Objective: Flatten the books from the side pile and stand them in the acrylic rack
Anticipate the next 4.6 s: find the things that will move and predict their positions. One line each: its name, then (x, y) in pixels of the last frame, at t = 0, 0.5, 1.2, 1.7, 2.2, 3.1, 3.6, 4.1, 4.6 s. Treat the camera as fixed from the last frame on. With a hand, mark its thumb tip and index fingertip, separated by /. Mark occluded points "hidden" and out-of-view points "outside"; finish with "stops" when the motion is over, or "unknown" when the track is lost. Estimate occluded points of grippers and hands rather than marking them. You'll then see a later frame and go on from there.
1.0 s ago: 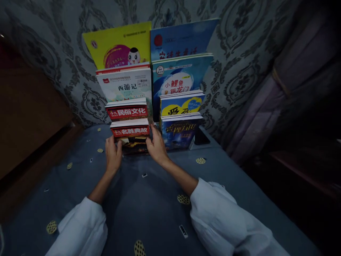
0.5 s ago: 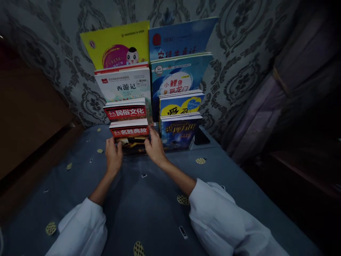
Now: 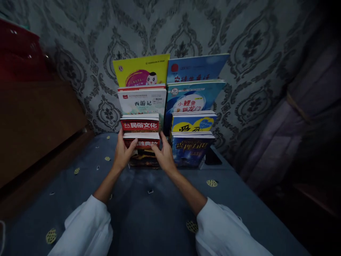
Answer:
yellow and blue books: (193, 124) (193, 124) (193, 124) (193, 124) (194, 124) (201, 122) stops
left hand: (137, 138)/(126, 126) (134, 135)/(127, 124) (124, 100)/(124, 104) (152, 113)/(156, 103) (182, 130)/(173, 113) (173, 88)/(173, 89) (172, 81)/(173, 83) (153, 65)/(159, 60) (154, 67)/(160, 65)
right hand: (151, 144)/(158, 130) (151, 142)/(155, 130) (168, 137)/(174, 118) (214, 126)/(218, 110) (213, 120)/(210, 111) (216, 89)/(209, 84) (215, 81)/(211, 79) (212, 64)/(210, 64) (213, 67)/(213, 68)

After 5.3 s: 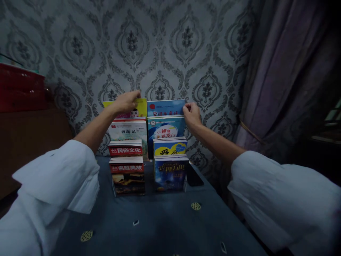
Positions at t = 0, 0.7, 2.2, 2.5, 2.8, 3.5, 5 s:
left hand: (134, 104)/(140, 100) (145, 100)/(143, 104) (107, 129)/(107, 124) (109, 132)/(112, 129) (108, 136)/(108, 128) (126, 150)/(127, 139) (161, 187)/(154, 168)
right hand: (183, 107)/(183, 107) (182, 109)/(181, 105) (145, 140)/(142, 131) (144, 138)/(141, 130) (154, 140)/(148, 130) (166, 154)/(159, 141) (180, 178)/(186, 163)

